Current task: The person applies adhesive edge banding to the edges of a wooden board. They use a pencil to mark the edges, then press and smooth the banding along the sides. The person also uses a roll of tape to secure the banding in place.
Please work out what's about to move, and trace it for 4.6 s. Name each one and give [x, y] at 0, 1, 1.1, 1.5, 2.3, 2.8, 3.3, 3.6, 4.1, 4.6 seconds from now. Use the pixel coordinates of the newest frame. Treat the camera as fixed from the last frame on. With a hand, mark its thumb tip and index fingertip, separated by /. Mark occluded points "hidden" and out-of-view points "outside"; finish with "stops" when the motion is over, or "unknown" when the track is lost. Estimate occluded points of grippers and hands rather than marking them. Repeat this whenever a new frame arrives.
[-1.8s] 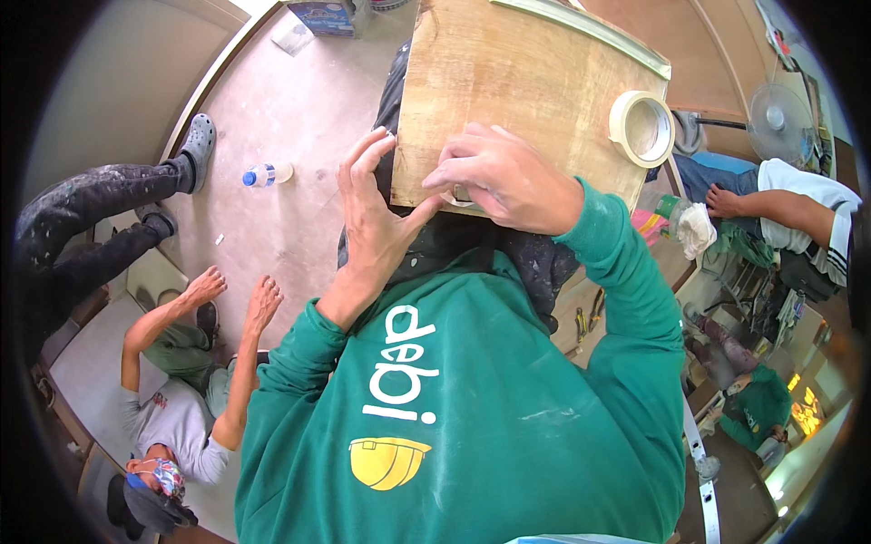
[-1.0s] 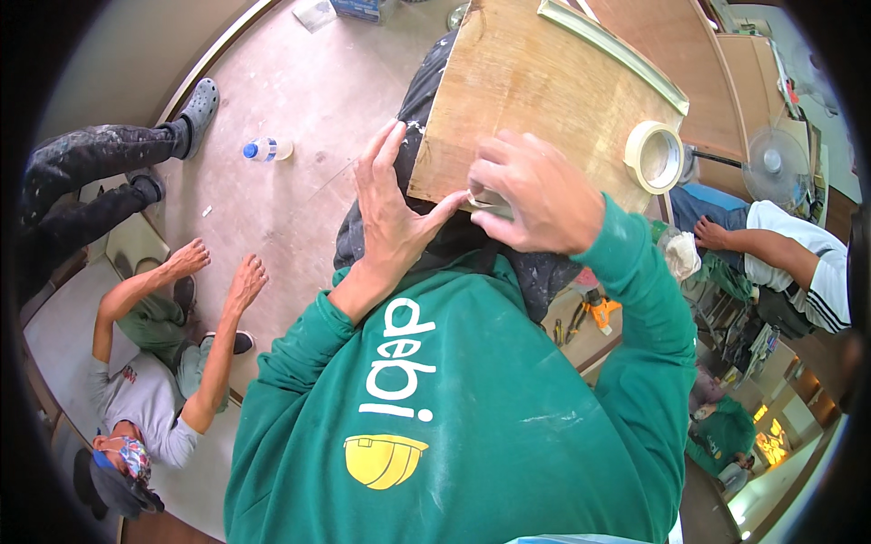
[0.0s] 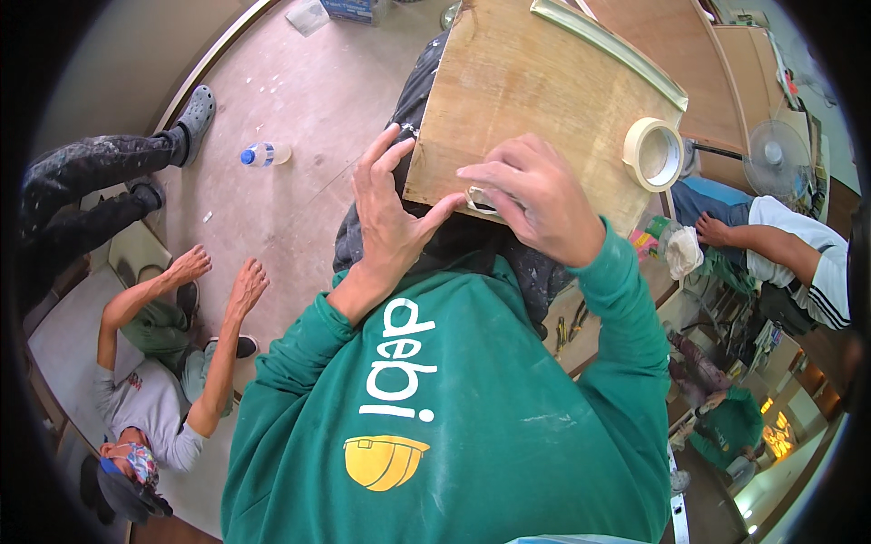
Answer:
strip of masking tape: [485, 207] [483, 212] [483, 213] [482, 215] [528, 218] [524, 223] [525, 232] [522, 232] [527, 228] [521, 234]
left hand: [458, 197]/[409, 140] [452, 220]/[465, 205] [451, 220]/[466, 206] [455, 214]/[468, 182] [443, 218]/[462, 188] [440, 216]/[446, 204] [424, 218]/[434, 214] [417, 221]/[430, 216] [422, 209]/[429, 207] [418, 229]/[427, 229]
right hand: [489, 194]/[478, 184] [492, 210]/[488, 202] [494, 210]/[489, 202] [494, 210]/[488, 197] [531, 221]/[539, 196] [538, 243]/[553, 219] [568, 251]/[585, 233] [566, 248]/[583, 233] [579, 249]/[602, 233] [581, 250]/[598, 234]

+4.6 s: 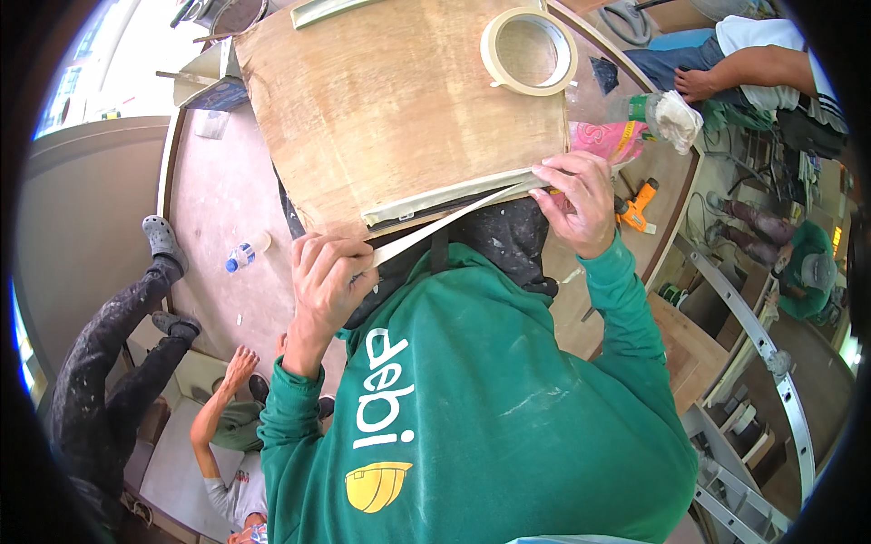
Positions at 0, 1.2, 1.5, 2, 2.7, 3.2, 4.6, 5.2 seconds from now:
strip of masking tape: [456, 215] [454, 211] [448, 209] [391, 230] [463, 203] [466, 202] [421, 214] [393, 224]
left hand: [366, 261]/[362, 262] [357, 240]/[354, 243] [355, 238]/[353, 242] [360, 239]/[357, 241] [361, 238]/[357, 241] [356, 240]/[351, 243] [361, 235]/[357, 230] [360, 229]/[357, 218]
right hand: [537, 190]/[538, 168] [550, 190]/[544, 165] [509, 195]/[497, 177] [416, 224]/[394, 212] [512, 194]/[546, 164] [540, 189]/[554, 177] [453, 215]/[434, 208] [414, 225]/[387, 206]

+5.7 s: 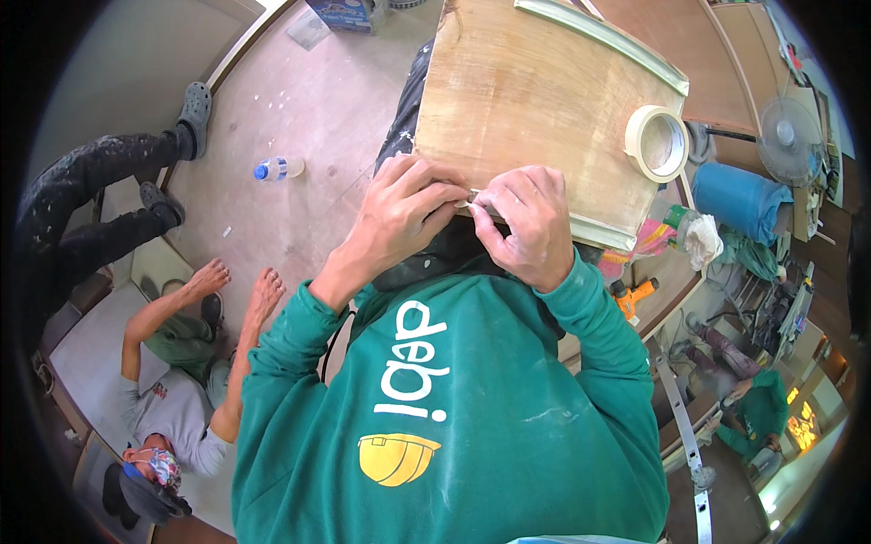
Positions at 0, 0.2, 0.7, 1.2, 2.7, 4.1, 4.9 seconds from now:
strip of masking tape: [493, 212] [485, 207] [493, 210] [501, 208] [487, 207] [479, 199] [510, 211]
left hand: [451, 207]/[459, 194] [456, 203]/[461, 187] [453, 210]/[443, 198] [471, 217]/[465, 208] [469, 214]/[467, 205] [465, 211]/[461, 206] [458, 212]/[455, 208]
right hand: [480, 209]/[483, 201] [483, 207]/[485, 198] [478, 205]/[483, 198] [502, 178]/[484, 161] [495, 210]/[488, 203] [485, 209]/[492, 198] [525, 221]/[536, 210]

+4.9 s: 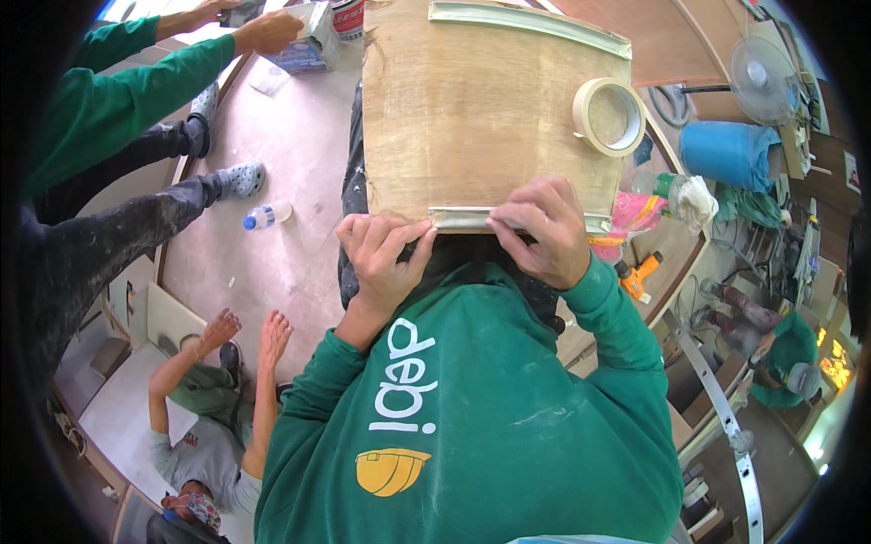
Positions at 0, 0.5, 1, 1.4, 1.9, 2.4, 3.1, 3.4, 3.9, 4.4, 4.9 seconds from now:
strip of masking tape: [476, 220] [488, 221] [486, 220] [510, 223] [494, 217] [509, 219] [520, 220] [518, 219] stops
left hand: [429, 230]/[424, 227] [435, 235]/[436, 223] [429, 230]/[442, 224] [418, 226]/[434, 224] [454, 234]/[474, 225] [415, 227]/[435, 220] [409, 224]/[427, 221] [416, 229]/[437, 219] [457, 232]/[482, 218] [493, 231]/[516, 202] [414, 228]/[436, 209]
right hand: [492, 226]/[498, 215] [508, 241]/[500, 228] [516, 246]/[502, 226] [572, 243]/[565, 224] [512, 245]/[505, 226] [574, 240]/[577, 231] [583, 235]/[595, 226] [574, 234]/[582, 226] [539, 231]/[545, 224] [519, 230]/[523, 208] [572, 234]/[578, 212]

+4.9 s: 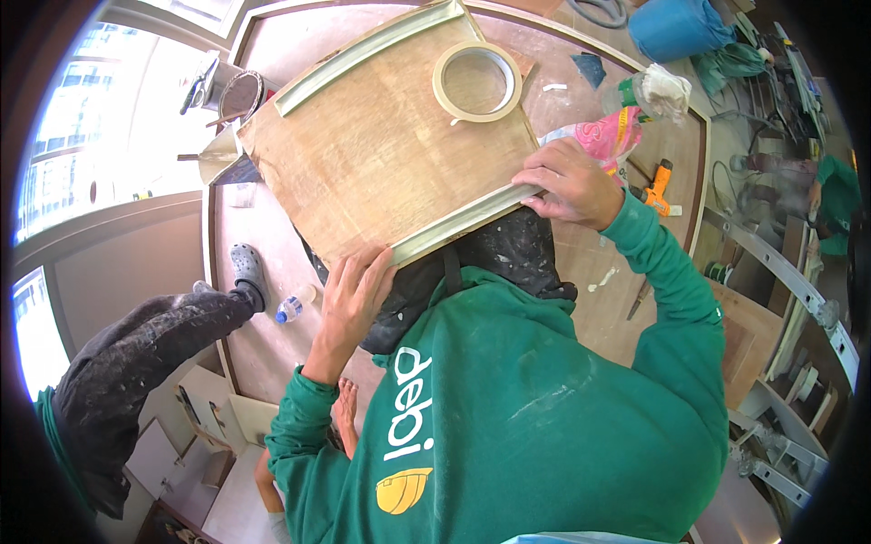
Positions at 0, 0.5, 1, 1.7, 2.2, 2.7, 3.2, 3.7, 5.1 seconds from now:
plywood drawer with side rails: [389, 144] [389, 144] [389, 144] [389, 144] [389, 144] [389, 144] [389, 144] [391, 151] [342, 187]
roll of masking tape: [476, 82] [476, 82] [476, 82] [476, 82] [476, 82] [476, 82] [473, 82] [606, 86] hidden
left hand: [388, 269]/[389, 249] [424, 239]/[431, 205] [424, 241]/[429, 206] [387, 283]/[384, 264] [398, 271]/[395, 259] [420, 270]/[422, 235] [392, 176]/[360, 111] [404, 48]/[390, 30] [390, 327]/[384, 331]
right hand: [533, 201]/[521, 180] [479, 219]/[468, 203] [486, 218]/[476, 202] [557, 199]/[553, 185] [540, 202]/[532, 194] [507, 218]/[489, 210] [492, 120]/[474, 78] [588, 126]/[597, 115] [567, 164]/[566, 158]

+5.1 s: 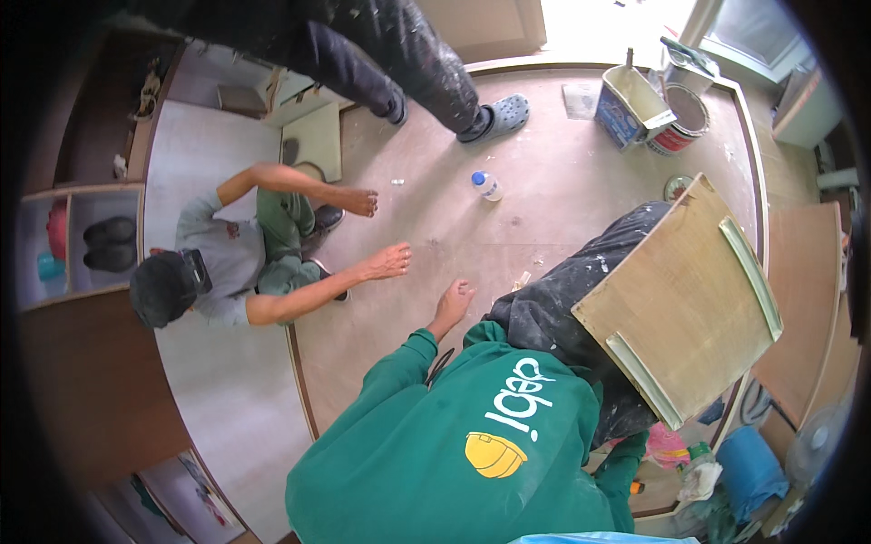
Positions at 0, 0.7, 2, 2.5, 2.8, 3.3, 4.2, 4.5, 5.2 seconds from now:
plywood drawer with side rails: [683, 299] [683, 299] [683, 299] [683, 299] [683, 299] [683, 299] [683, 299] [683, 305] [671, 323]
yellow pencil: hidden hidden hidden hidden hidden [276, 213] [611, 347] [648, 417] [777, 351]
left hand: [472, 289]/[463, 281] [469, 256]/[464, 252] [474, 198]/[462, 184] [237, 288]/[229, 290] [223, 291]/[224, 287] [288, 241]/[227, 219] [695, 385]/[734, 359] [745, 231]/[729, 213] [631, 258]/[619, 259]
right hand: [640, 405]/[644, 403] [763, 419]/[764, 405] [747, 393]/[751, 381] [774, 351]/[781, 335] [770, 364]/[776, 349] [767, 370]/[775, 355] [670, 403]/[672, 382] [665, 416]/[654, 429] [756, 342]/[761, 359]

